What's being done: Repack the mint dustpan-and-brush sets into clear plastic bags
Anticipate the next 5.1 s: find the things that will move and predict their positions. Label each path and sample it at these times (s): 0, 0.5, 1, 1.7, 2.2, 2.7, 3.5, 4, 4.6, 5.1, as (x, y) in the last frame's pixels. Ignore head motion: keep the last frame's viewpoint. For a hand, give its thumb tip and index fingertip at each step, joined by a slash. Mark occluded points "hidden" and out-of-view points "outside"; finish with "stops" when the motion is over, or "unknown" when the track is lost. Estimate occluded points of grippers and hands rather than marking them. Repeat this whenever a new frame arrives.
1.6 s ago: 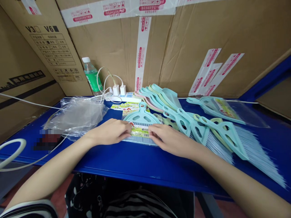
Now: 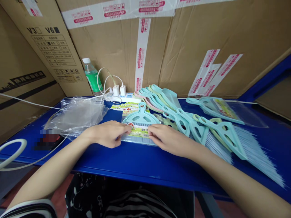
left hand: (117, 138)/(124, 139) (117, 136)/(124, 137) (127, 131)/(127, 135) (128, 131)/(125, 134) (124, 130)/(126, 134) (124, 130)/(125, 135) (124, 127)/(125, 129) (124, 126)/(128, 126) (132, 136)/(142, 134) (126, 134)/(133, 135)
right hand: (151, 135)/(154, 141) (151, 135)/(154, 140) (151, 135)/(149, 138) (159, 135)/(146, 135) (156, 135)/(144, 138) (159, 137)/(144, 137) (166, 143)/(141, 135) (161, 144)/(141, 135) (148, 140)/(142, 135) (153, 138)/(151, 141)

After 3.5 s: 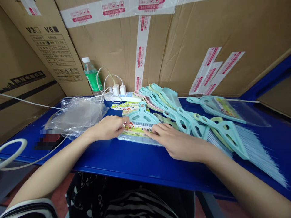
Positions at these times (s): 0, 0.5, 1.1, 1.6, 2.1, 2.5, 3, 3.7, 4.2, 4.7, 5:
left hand: (123, 126)/(125, 129) (124, 126)/(128, 125) (132, 136)/(142, 133) (126, 133)/(133, 134) (119, 128)/(127, 133) (120, 133)/(121, 135) (125, 130)/(134, 132) (124, 131)/(137, 135) (121, 129)/(130, 134) (117, 128)/(121, 135) (124, 129)/(122, 133)
right hand: (166, 142)/(141, 134) (161, 143)/(141, 135) (148, 140)/(142, 135) (153, 138)/(151, 140) (156, 134)/(163, 141) (156, 131)/(165, 139) (152, 133)/(146, 136) (155, 135)/(148, 139) (163, 132)/(155, 139) (166, 132)/(160, 139) (162, 134)/(164, 141)

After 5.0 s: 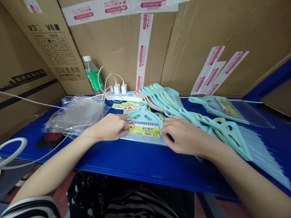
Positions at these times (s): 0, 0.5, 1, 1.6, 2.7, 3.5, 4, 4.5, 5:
left hand: (125, 128)/(123, 132) (126, 131)/(143, 132) (126, 131)/(141, 133) (123, 128)/(132, 134) (126, 128)/(121, 134) (127, 132)/(137, 135) (122, 128)/(128, 134) (122, 127)/(120, 134) (126, 129)/(122, 133)
right hand: (163, 134)/(166, 141) (155, 134)/(147, 138) (156, 136)/(144, 137) (160, 134)/(150, 137) unknown

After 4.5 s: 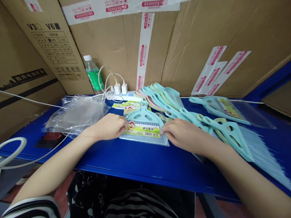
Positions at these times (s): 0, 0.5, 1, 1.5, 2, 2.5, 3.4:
bagged mint dustpan-and-brush set: (144, 124) (143, 123) (141, 123) (139, 121) (141, 119) (148, 114) (151, 122)
left hand: (123, 127)/(120, 134) (127, 129)/(123, 133) (121, 127)/(121, 129) (119, 128)/(119, 128) (123, 131)/(123, 132) (128, 123)/(126, 123) (125, 119)/(124, 114)
right hand: (166, 130)/(162, 138) (163, 132)/(162, 138) (163, 129)/(160, 130) (154, 119)/(152, 121) (148, 120)/(145, 112) (156, 114)/(151, 108) (161, 108)/(155, 103)

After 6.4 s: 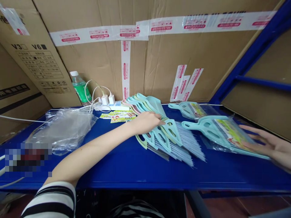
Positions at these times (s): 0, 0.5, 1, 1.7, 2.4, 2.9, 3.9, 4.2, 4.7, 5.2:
bagged mint dustpan-and-brush set: hidden (223, 138) (220, 138) (216, 137) stops
mint dustpan: (154, 104) (154, 104) (154, 104) (155, 105) (155, 103) (138, 104) (104, 127) (104, 135) (102, 154) (111, 156)
mint hand brush: (178, 134) (178, 134) (178, 134) (178, 134) (178, 134) (178, 134) (178, 134) (181, 137) (176, 134) (174, 129)
left hand: (155, 123)/(163, 125) (153, 122)/(160, 126) (153, 123)/(162, 125) (151, 108)/(153, 111) (150, 104)/(149, 107) (132, 111)/(132, 113) (89, 130)/(92, 138) (89, 137)/(89, 149) (87, 162)/(84, 176) (108, 171)/(114, 169)

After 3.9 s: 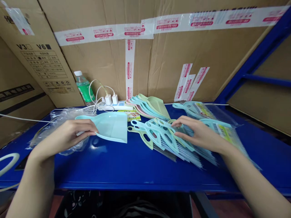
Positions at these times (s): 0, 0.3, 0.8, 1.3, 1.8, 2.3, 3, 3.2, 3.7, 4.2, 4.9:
mint dustpan: (110, 127) (110, 135) (109, 155) (118, 156) (119, 160) (119, 160) (119, 160) (119, 160) (116, 156) (117, 171) (123, 155)
mint hand brush: (189, 137) (189, 137) (183, 134) (182, 129) (193, 125) (180, 139) (177, 135) (176, 137) (162, 144) (142, 160) (121, 167)
bunch of mint and green brushes: (165, 139) (165, 139) (165, 139) (165, 139) (164, 138) (161, 136) (161, 133) (161, 135) (162, 133) stops
left hand: (95, 130)/(98, 138) (95, 137)/(96, 149) (94, 163)/(92, 177) (115, 172)/(121, 169) (141, 154)/(151, 154) (137, 146)/(147, 145) (149, 132)/(150, 135) (145, 134)/(147, 133) (109, 141)/(102, 145) (110, 147)/(104, 148) (108, 140)/(111, 145)
right hand: (173, 131)/(172, 129) (169, 130)/(167, 126) (164, 124)/(165, 126) (163, 115)/(163, 115) (175, 111)/(171, 107) (163, 119)/(163, 121) (162, 118)/(161, 117) (160, 121)/(158, 120) (140, 134)/(138, 132) (120, 150)/(120, 148) (98, 157)/(96, 152)

